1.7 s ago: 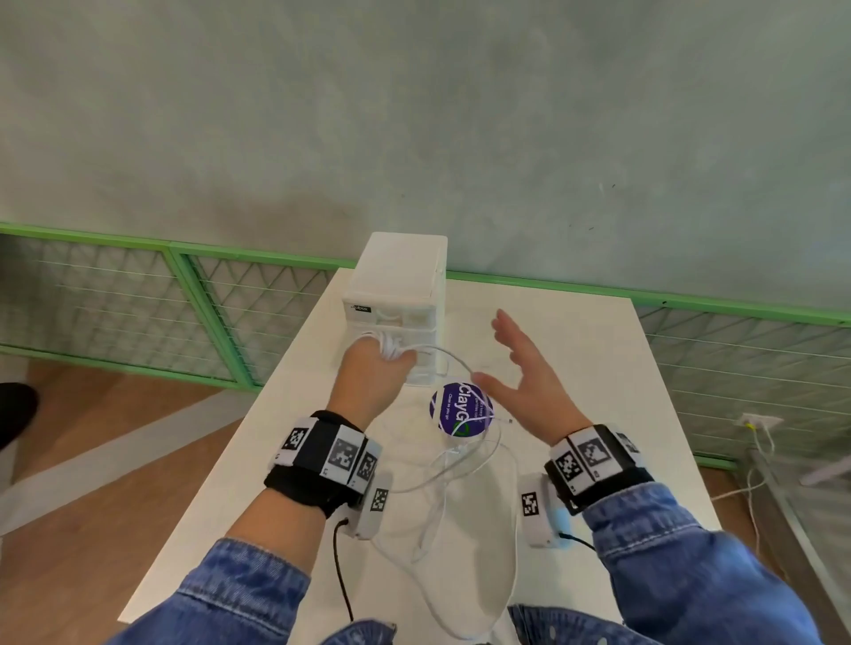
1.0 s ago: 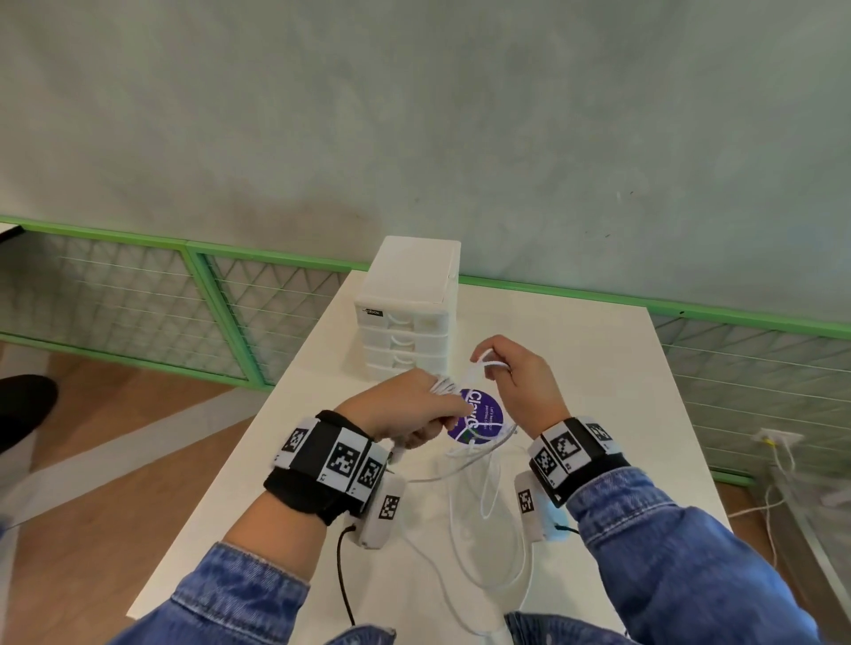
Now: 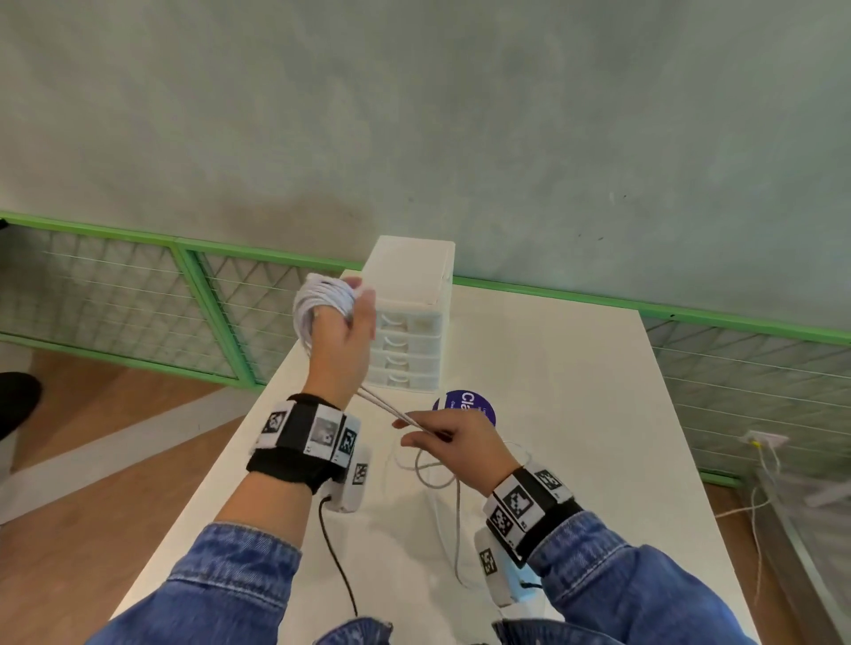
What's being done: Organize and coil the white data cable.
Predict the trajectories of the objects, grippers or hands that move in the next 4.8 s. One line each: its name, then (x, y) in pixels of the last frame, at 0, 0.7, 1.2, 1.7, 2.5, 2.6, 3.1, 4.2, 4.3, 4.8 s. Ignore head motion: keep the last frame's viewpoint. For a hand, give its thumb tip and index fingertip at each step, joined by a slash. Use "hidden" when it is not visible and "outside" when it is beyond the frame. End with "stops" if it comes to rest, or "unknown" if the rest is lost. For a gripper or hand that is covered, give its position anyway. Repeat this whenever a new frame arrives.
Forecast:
white data cable bundle: (324, 303) (377, 338) (262, 315) (353, 317) (454, 373) (458, 392) (448, 362) (450, 370) (455, 373) (321, 291)
left hand: (363, 286)/(370, 306) (418, 344)/(385, 362) (300, 284)/(282, 317) (388, 302)/(374, 332) (497, 380)/(464, 395) (501, 413)/(465, 413) (448, 295)/(451, 341) (496, 397)/(454, 394) (491, 400)/(458, 391) (360, 286)/(343, 300)
right hand: (403, 438)/(397, 426) (478, 431)/(489, 455) (556, 447)/(553, 468) (488, 428)/(514, 375) (478, 384)/(458, 358) (484, 378)/(465, 366) (448, 416)/(454, 435) (482, 383)/(490, 378) (492, 375)/(503, 375) (532, 431)/(528, 436)

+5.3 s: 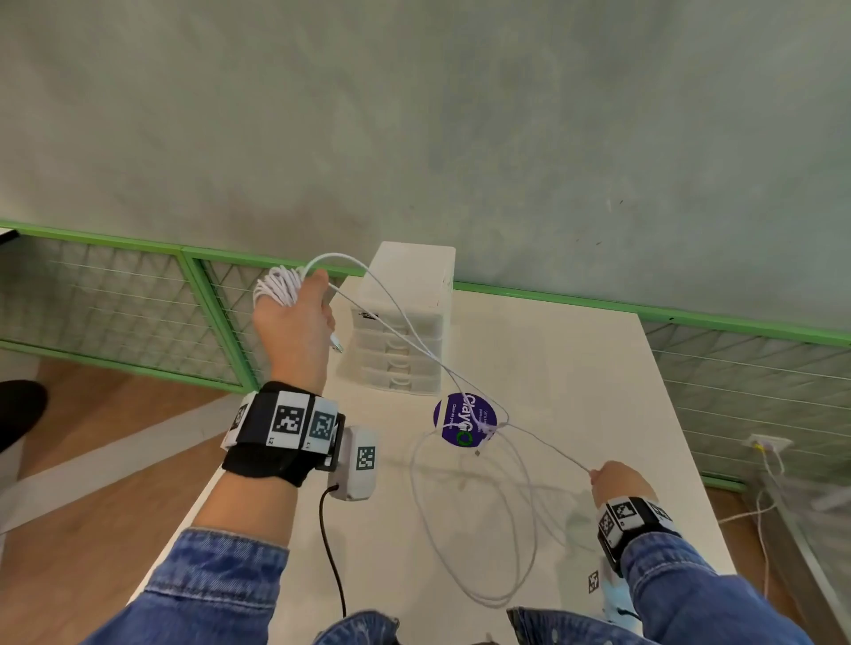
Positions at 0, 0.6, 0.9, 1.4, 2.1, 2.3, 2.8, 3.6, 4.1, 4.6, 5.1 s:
white data cable bundle: (281, 286) (407, 284) (385, 289) (418, 365) (418, 384) (400, 368) (407, 364) (478, 372) (381, 305) (414, 358) (461, 389)
left hand: (320, 275)/(299, 290) (447, 284)/(422, 312) (420, 289)/(405, 313) (447, 368)/(423, 388) (439, 401)/(431, 411) (423, 377)/(414, 383) (434, 369)/(410, 380) (503, 379)/(506, 407) (397, 282)/(409, 277) (454, 363)/(420, 396) (475, 423)/(474, 419)
right hand: (594, 470)/(602, 482) (467, 431)/(463, 423) (490, 412)/(482, 417) (477, 395)/(468, 392) (533, 365)/(524, 358) (520, 370)/(517, 372) (506, 379)/(522, 333) (474, 398)/(463, 381) (428, 428)/(413, 426) (453, 387)/(444, 383) (478, 361)/(459, 352)

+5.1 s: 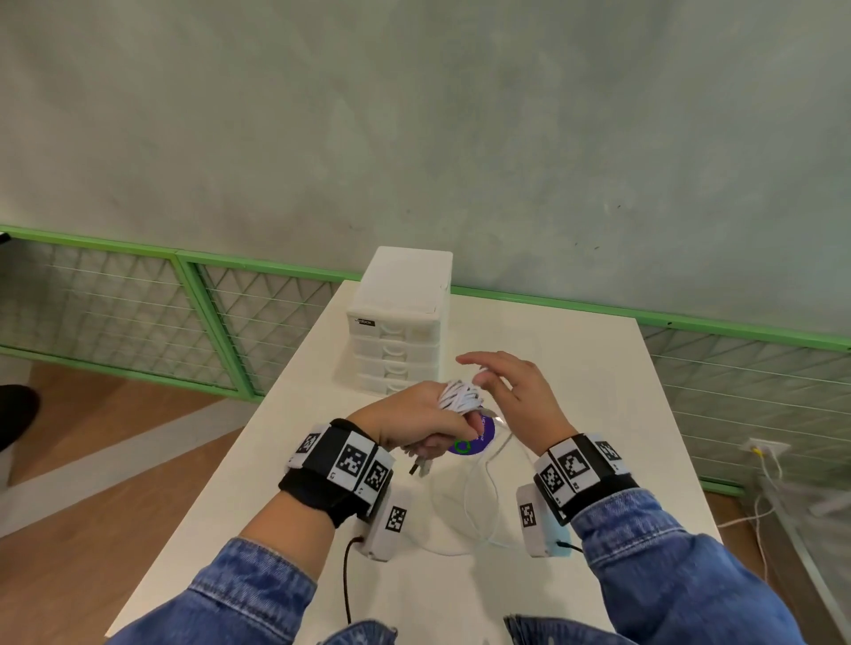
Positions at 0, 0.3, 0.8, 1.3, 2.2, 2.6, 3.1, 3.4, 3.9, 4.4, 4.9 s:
white data cable bundle: (459, 399) (457, 367) (397, 310) (396, 344) (451, 410) (465, 380) (424, 337) (419, 333) (372, 310) (438, 403) (477, 400)
left hand: (473, 434)/(472, 430) (479, 361)/(480, 372) (411, 274)/(414, 284) (411, 307)/(435, 338) (466, 359)/(481, 419) (474, 347)/(485, 373) (381, 287)/(431, 310) (388, 277)/(425, 291) (419, 308)/(404, 295) (445, 341)/(478, 412) (493, 410)/(502, 416)
right hand: (477, 370)/(456, 360) (486, 377)/(473, 385) (461, 425)/(444, 419) (430, 408)/(424, 434) (469, 375)/(477, 369) (503, 361)/(494, 379) (478, 413)/(462, 414) (482, 425)/(466, 398) (434, 428)/(427, 430) (470, 374)/(464, 362) (491, 364)/(469, 386)

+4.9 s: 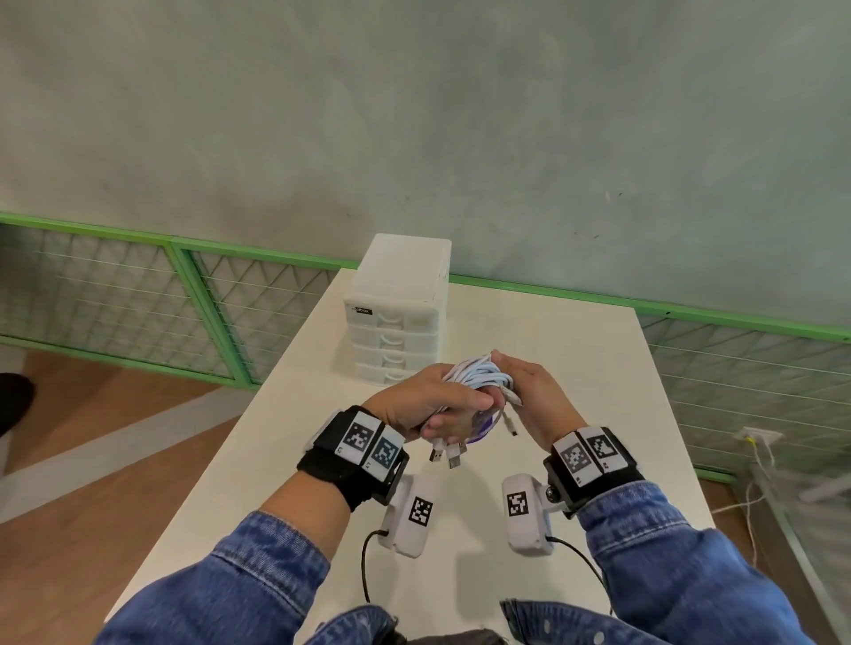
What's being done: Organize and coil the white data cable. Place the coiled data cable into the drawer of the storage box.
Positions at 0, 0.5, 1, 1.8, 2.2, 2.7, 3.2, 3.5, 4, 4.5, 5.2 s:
white data cable bundle: (476, 390) (474, 393) (498, 391) (516, 428) (487, 385) (453, 334) (442, 327) (438, 333) (436, 339) (437, 342) (379, 362)
translucent plastic drawer: (392, 358) (392, 358) (392, 358) (392, 358) (392, 358) (392, 358) (391, 356) (388, 358) (376, 375) (368, 392) (362, 397)
left hand: (492, 400)/(502, 406) (501, 387)/(480, 402) (488, 327)/(506, 362) (524, 402)/(512, 374) (492, 355)/(490, 341) (375, 348)/(378, 354) (391, 363)/(397, 363) (393, 360)/(390, 361) (374, 398)/(376, 397) (362, 432)/(364, 432) (379, 364)/(371, 346)
right hand: (490, 353)/(468, 375) (499, 334)/(462, 357) (524, 337)/(489, 353) (539, 377)/(507, 371) (494, 334)/(484, 340) (440, 288)/(449, 273) (424, 301)/(426, 287) (420, 304)/(425, 290) (414, 302)/(431, 301) (415, 301)/(433, 302) (374, 322)/(378, 326)

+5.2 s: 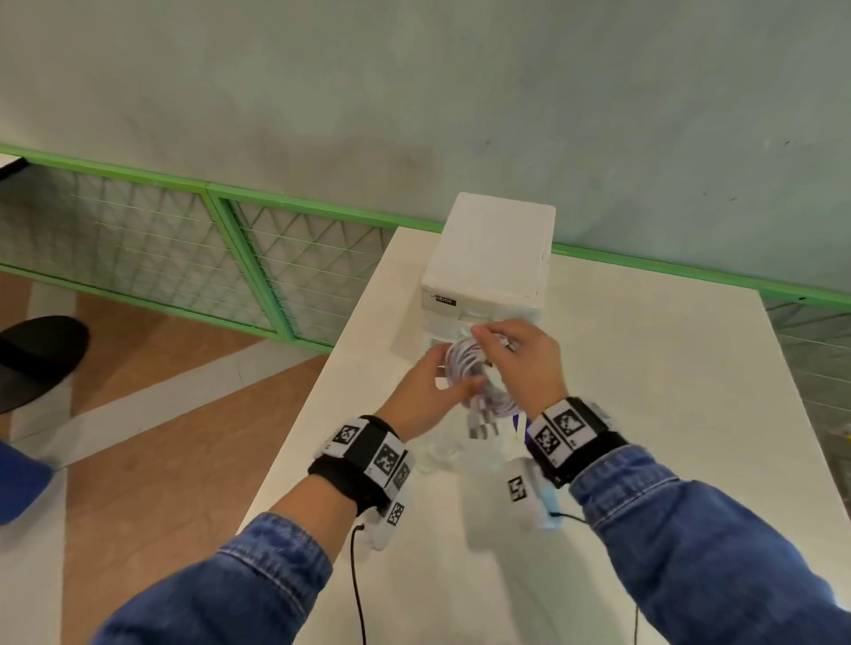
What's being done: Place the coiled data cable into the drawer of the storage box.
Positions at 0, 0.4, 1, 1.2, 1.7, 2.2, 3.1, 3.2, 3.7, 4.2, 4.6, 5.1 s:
white data cable bundle: (477, 376) (461, 385) (464, 396) (455, 392) (456, 390) (456, 388) (456, 389) (455, 388) (456, 388) (474, 396) (456, 387) (463, 366)
translucent plastic drawer: (459, 423) (459, 423) (459, 423) (459, 423) (459, 423) (459, 423) (459, 423) (459, 423) (459, 423) (459, 423) (459, 423) (459, 388)
left hand: (477, 379)/(464, 351) (452, 372)/(452, 356) (449, 371)/(439, 347) (430, 332)/(439, 330) (459, 262)/(428, 237) (449, 309)/(444, 318) (433, 316)/(437, 328) (419, 277)/(423, 286) (461, 298)/(456, 310) (485, 373)/(462, 352) (411, 254)/(407, 261) (479, 274)/(436, 242)
right hand: (475, 328)/(475, 330) (473, 342)/(462, 351) (483, 402)/(471, 369) (464, 410)/(470, 369) (459, 462)/(475, 375) (457, 454)/(474, 374) (455, 450)/(481, 407) (453, 450)/(475, 392) (459, 451)/(472, 382) (456, 451)/(467, 381) (455, 449)/(481, 405) (470, 418)/(477, 369)

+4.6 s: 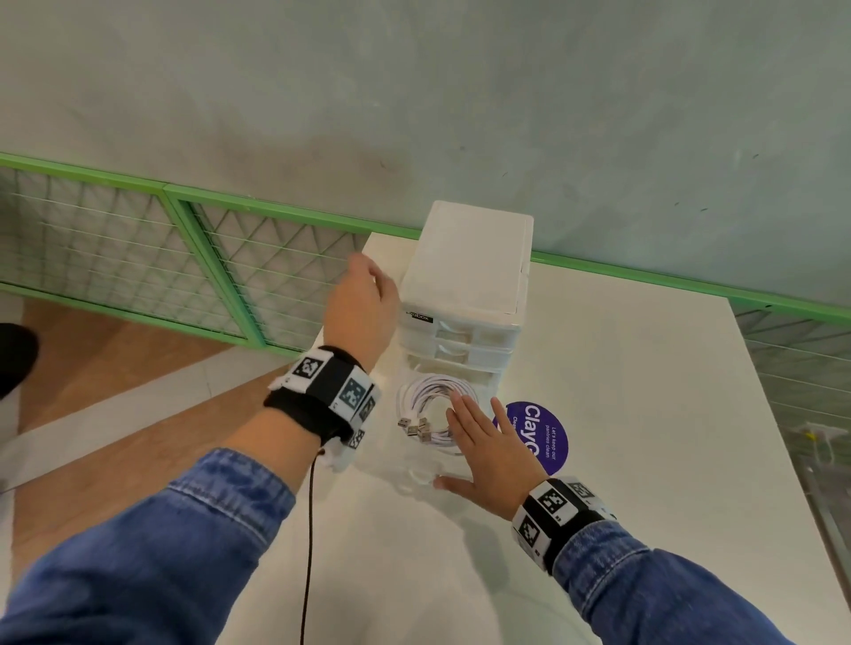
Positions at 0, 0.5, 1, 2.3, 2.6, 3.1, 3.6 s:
white data cable bundle: (432, 408) (438, 388) (436, 372) (435, 376) (430, 367) (447, 374) hidden
translucent plastic drawer: (428, 436) (433, 413) (438, 392) (433, 393) (435, 384) (444, 385) (449, 372)
left hand: (381, 271)/(378, 278) (454, 292)/(409, 256) (452, 292)/(408, 257) (452, 290)/(410, 258) (452, 291)/(411, 260) stops
right hand: (431, 476)/(458, 425) (446, 445)/(454, 387) (451, 408)/(455, 367) (445, 404)/(425, 359) (452, 401)/(426, 355) (465, 404)/(500, 376) (468, 371)/(497, 366)

